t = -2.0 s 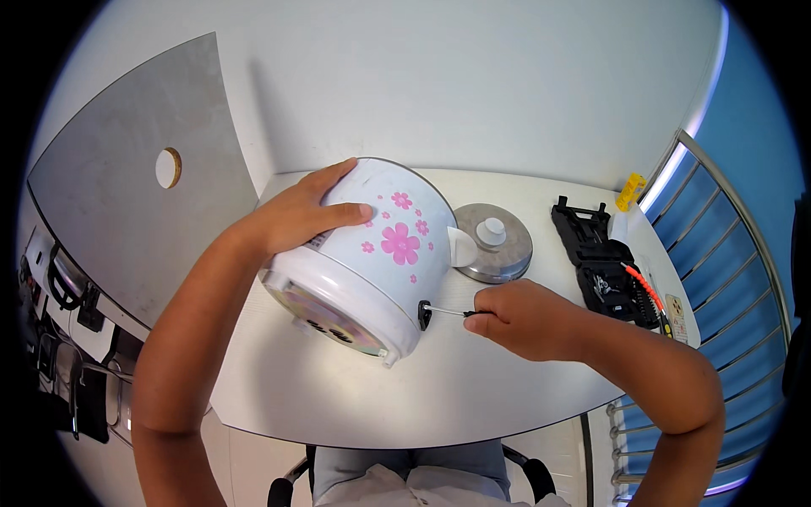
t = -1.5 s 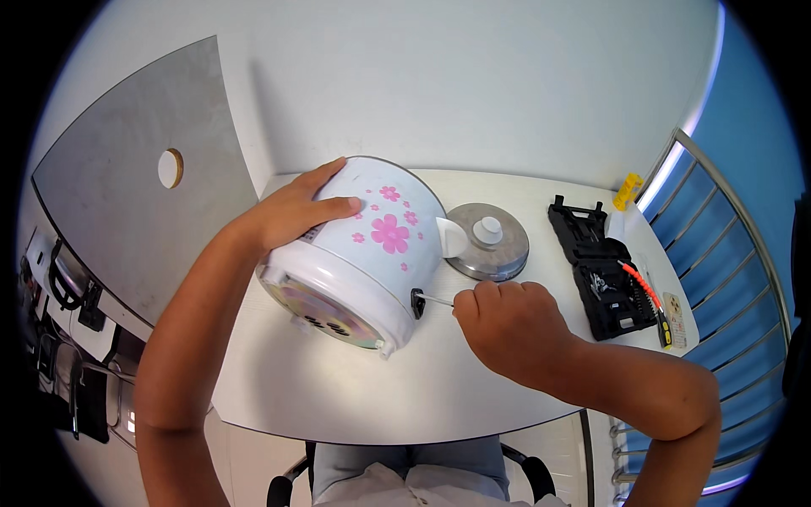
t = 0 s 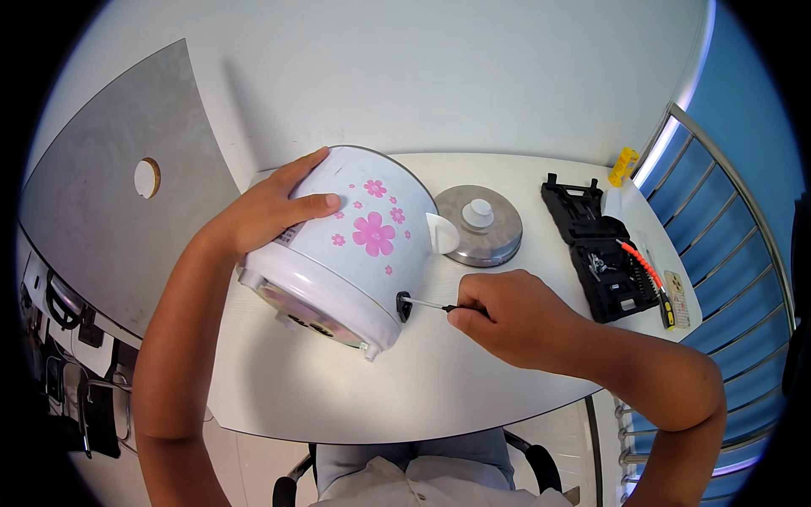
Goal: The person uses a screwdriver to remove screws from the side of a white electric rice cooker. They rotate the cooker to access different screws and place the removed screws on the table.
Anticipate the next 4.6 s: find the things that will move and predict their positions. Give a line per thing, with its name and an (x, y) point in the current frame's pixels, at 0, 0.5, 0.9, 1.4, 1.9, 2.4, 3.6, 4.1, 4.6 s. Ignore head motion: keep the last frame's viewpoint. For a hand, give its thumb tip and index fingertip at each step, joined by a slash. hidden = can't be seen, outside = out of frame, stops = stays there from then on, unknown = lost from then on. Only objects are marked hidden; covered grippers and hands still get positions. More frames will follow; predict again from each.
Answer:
small black screwdriver: (461, 309) (461, 307) (469, 306) (498, 271) (400, 251) (381, 248) (371, 251) (373, 253) (361, 265)
left hand: (342, 204)/(322, 159) (339, 203)/(322, 158) (332, 202)/(316, 158) (319, 195)/(318, 160) (299, 187)/(319, 178) (304, 188)/(323, 176) (304, 188)/(320, 175) (332, 202)/(336, 162) (363, 228)/(333, 163)
right hand: (456, 316)/(479, 324) (476, 321)/(468, 308) (471, 322)/(484, 292) (510, 285)/(526, 273) (507, 235)/(473, 276) (499, 200)/(469, 247) (497, 201)/(463, 249) (495, 216)/(459, 255) (490, 247)/(453, 288)

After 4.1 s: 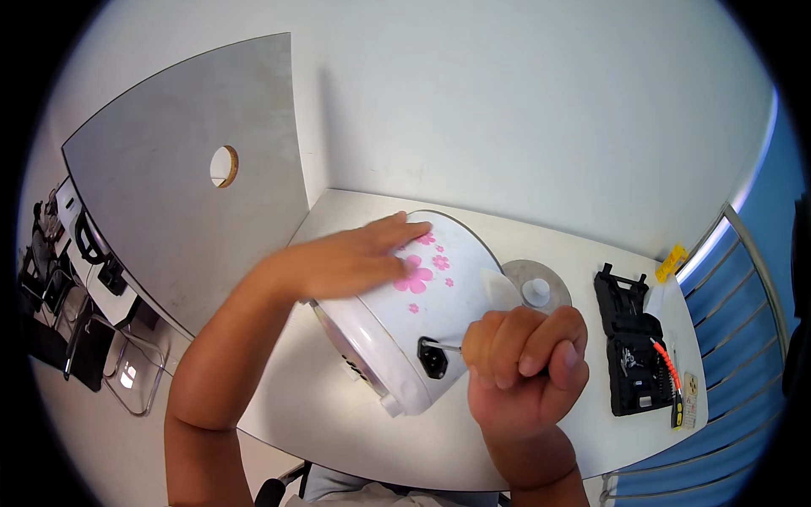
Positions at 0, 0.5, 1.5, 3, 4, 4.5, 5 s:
small black screwdriver: (460, 349) (443, 363) (438, 365) (490, 394) (448, 373) stops
left hand: (412, 268)/(417, 222) (436, 301)/(414, 221) (436, 302)/(418, 222) (441, 301)/(421, 222) stops
right hand: (568, 346)/(529, 366) (559, 373)/(516, 390) (549, 392)/(523, 397) (558, 403)/(526, 376) (557, 373)/(524, 380) (562, 369)/(529, 381) (549, 371)/(525, 386)

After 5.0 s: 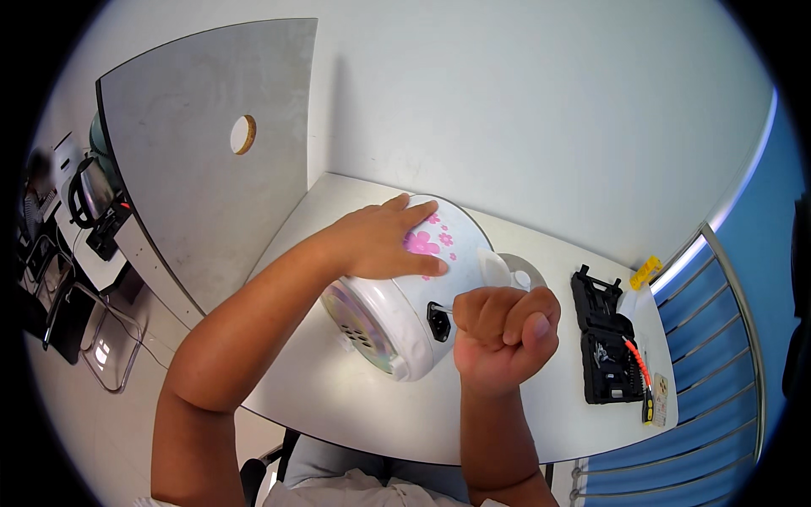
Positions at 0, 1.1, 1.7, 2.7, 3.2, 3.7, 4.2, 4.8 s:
white rice cooker with pink flowers: (407, 286) (405, 284) (397, 276) (347, 256) (390, 273) (377, 267) stops
small black screwdriver: (451, 312) (464, 312) (534, 353) (538, 367) stops
large black and yellow screwdriver: (648, 392) (648, 392) (648, 392) (648, 392) (652, 400) (458, 448) (458, 431) (479, 465)
clear plastic sleeve: hidden hidden hidden hidden (655, 391) (466, 413) (475, 400) (483, 474)
left hand: (440, 273)/(423, 206) (440, 271)/(427, 205) (432, 262)/(417, 200) (379, 261)/(389, 224) (392, 294)/(381, 222) (438, 397)/(477, 373) (482, 435)/(494, 409) (471, 492)/(487, 455)
right hand: (532, 319)/(510, 338) (561, 312)/(525, 324) (549, 372)/(550, 356) (602, 388)/(610, 376) (643, 415)/(654, 412) (477, 480)/(476, 452) (472, 463)/(471, 448) (563, 423)/(544, 420)

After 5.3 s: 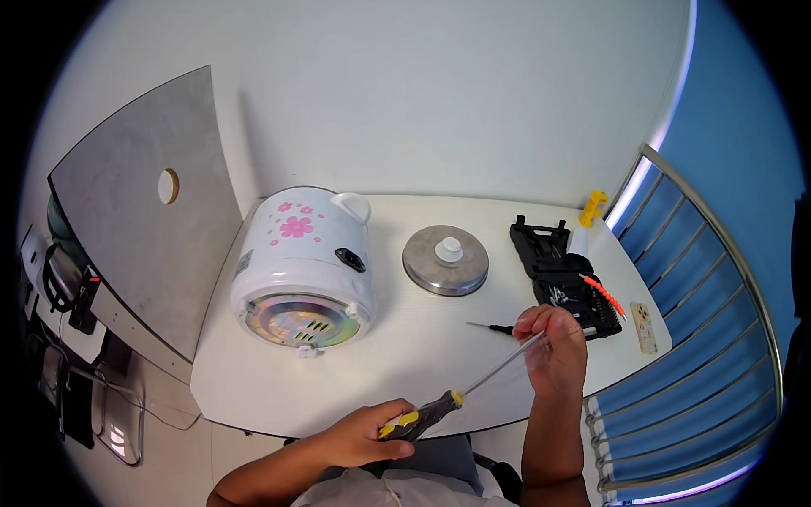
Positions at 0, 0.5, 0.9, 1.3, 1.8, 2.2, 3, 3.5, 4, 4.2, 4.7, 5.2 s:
white rice cooker with pink flowers: (304, 266) (304, 266) (304, 266) (304, 266) (304, 266) (304, 266) (310, 273) (323, 279) (330, 281) stops
large black and yellow screwdriver: (454, 399) (533, 375) (529, 390) (648, 348) (521, 425) (429, 382) (448, 281) (452, 286) (459, 257) (454, 243) (462, 250) (464, 246)
clear plastic sleeve: (424, 418) (408, 431) (416, 444) (353, 406) (499, 327) stops
left hand: (413, 455)/(418, 422) (383, 446)/(396, 434) (386, 448)/(400, 437) (336, 429)/(343, 409) (495, 386)/(484, 346) (436, 418)/(429, 395) (343, 254)/(344, 205) (357, 272)/(364, 220) (370, 277)/(374, 223) (376, 278)/(378, 225) (378, 278)/(379, 223) (375, 272)/(373, 215)
right hand: (558, 316)/(534, 332) (629, 301)/(611, 314) (637, 309)/(623, 321) (709, 327)/(703, 324) (562, 342)/(556, 335) (422, 400)/(431, 344) (485, 319)/(483, 286) (500, 329)/(497, 297) (526, 305)/(512, 270) (537, 287)/(513, 258) (542, 305)/(523, 260) (541, 290)/(540, 266)

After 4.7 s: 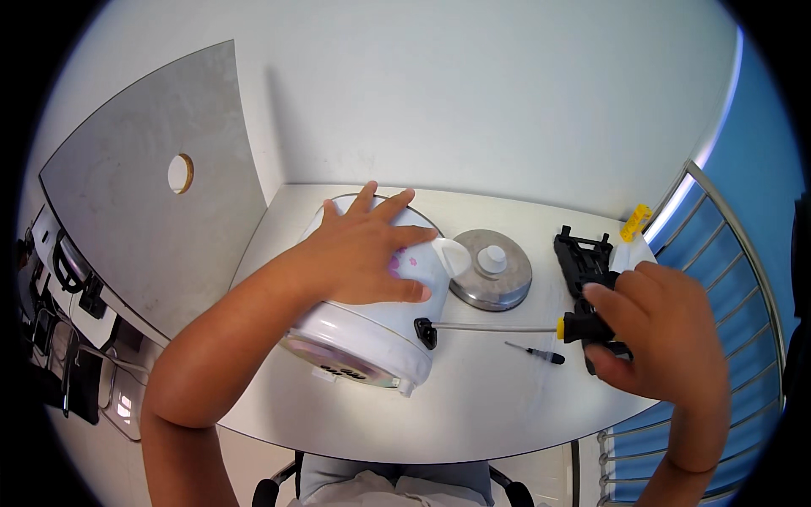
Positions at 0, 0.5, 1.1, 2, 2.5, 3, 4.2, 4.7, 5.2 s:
large black and yellow screwdriver: (563, 328) (563, 320) (554, 306) (561, 313) (563, 311) (557, 313) (553, 313) (553, 311) (554, 303)
left hand: (421, 301)/(424, 233) (417, 293)/(417, 223) (416, 273)/(387, 203) unknown
right hand: (603, 354)/(596, 308) (606, 339)/(612, 315) (605, 327)/(619, 303) (604, 328)/(618, 303) (625, 327)/(629, 289) (628, 325)/(620, 283) (610, 313)/(615, 298) (614, 312)/(612, 287) (610, 305)/(614, 283)

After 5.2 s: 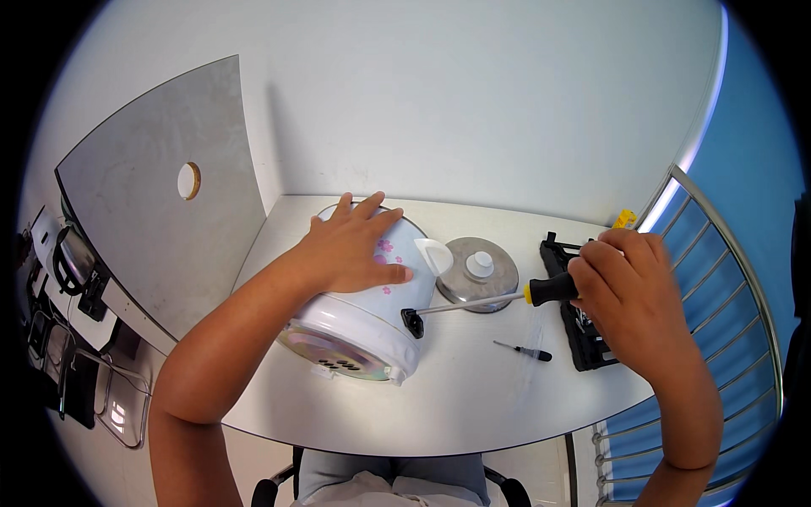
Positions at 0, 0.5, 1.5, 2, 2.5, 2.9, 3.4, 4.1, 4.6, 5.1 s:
large black and yellow screwdriver: (530, 293) (531, 294) (519, 273) (524, 274) (523, 278) (522, 271) (523, 273) (517, 270) (524, 277) (533, 286)
right hand: (582, 293)/(581, 271) (584, 294)/(578, 271) (621, 248)/(627, 210) (596, 257)/(590, 238) (591, 298)/(592, 247) (584, 268)/(595, 249) (584, 270)/(594, 264) (579, 261)/(585, 262) (568, 263)/(579, 271) (567, 292)/(571, 275)

